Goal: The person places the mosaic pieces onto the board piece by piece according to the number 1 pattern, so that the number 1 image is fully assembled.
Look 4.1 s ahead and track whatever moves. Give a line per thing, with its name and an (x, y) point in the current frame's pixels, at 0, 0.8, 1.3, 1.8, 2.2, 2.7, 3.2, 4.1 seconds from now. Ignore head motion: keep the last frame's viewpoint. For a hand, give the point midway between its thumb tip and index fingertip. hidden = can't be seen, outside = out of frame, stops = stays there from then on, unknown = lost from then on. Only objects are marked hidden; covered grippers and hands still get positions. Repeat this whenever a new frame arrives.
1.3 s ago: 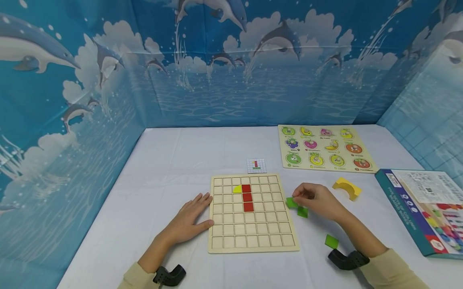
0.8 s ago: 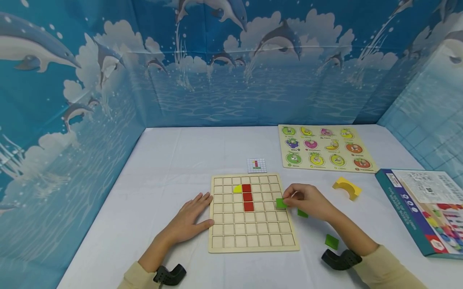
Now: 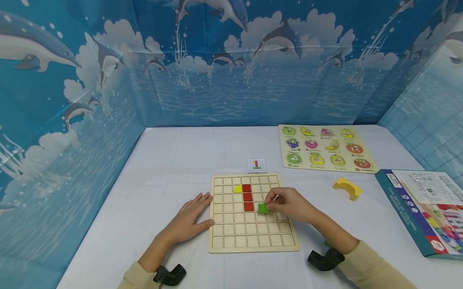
green square mosaic tile: (263, 209) (246, 214) (239, 218) stops
right hand: (273, 207) (255, 213) (249, 216) (248, 216) (251, 217) (267, 216) (282, 211) (308, 205)

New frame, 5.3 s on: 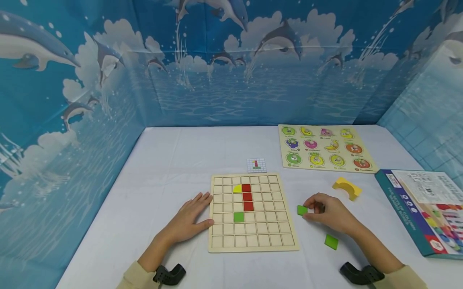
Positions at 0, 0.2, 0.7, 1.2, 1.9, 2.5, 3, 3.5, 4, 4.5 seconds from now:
green square mosaic tile: (302, 210) (302, 210) (294, 207) (284, 207) (266, 209) (252, 216) stops
right hand: (311, 211) (310, 210) (301, 209) (291, 210) (274, 212) (260, 218) (258, 219) (258, 219) (259, 219) (266, 220)

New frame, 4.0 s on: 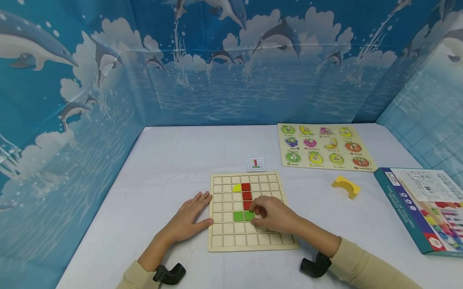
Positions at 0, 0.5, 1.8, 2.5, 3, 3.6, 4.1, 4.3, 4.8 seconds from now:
green square mosaic tile: (331, 240) (331, 240) (331, 240) (331, 240) (331, 240) (331, 240) (330, 238) (328, 237) (321, 233)
right hand: (258, 218) (265, 219) (298, 210) (318, 212) (326, 224) (333, 237) (332, 239) (329, 237) (319, 230)

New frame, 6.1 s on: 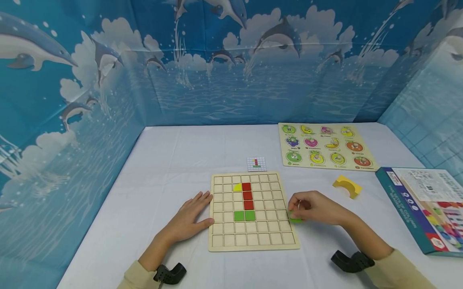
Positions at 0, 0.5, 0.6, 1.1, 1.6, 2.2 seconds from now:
green square mosaic tile: (295, 218) (283, 215) (280, 215) (268, 214) (262, 214) (261, 215)
right hand: (298, 215) (285, 213) (283, 213) (273, 212) (267, 213) (266, 214)

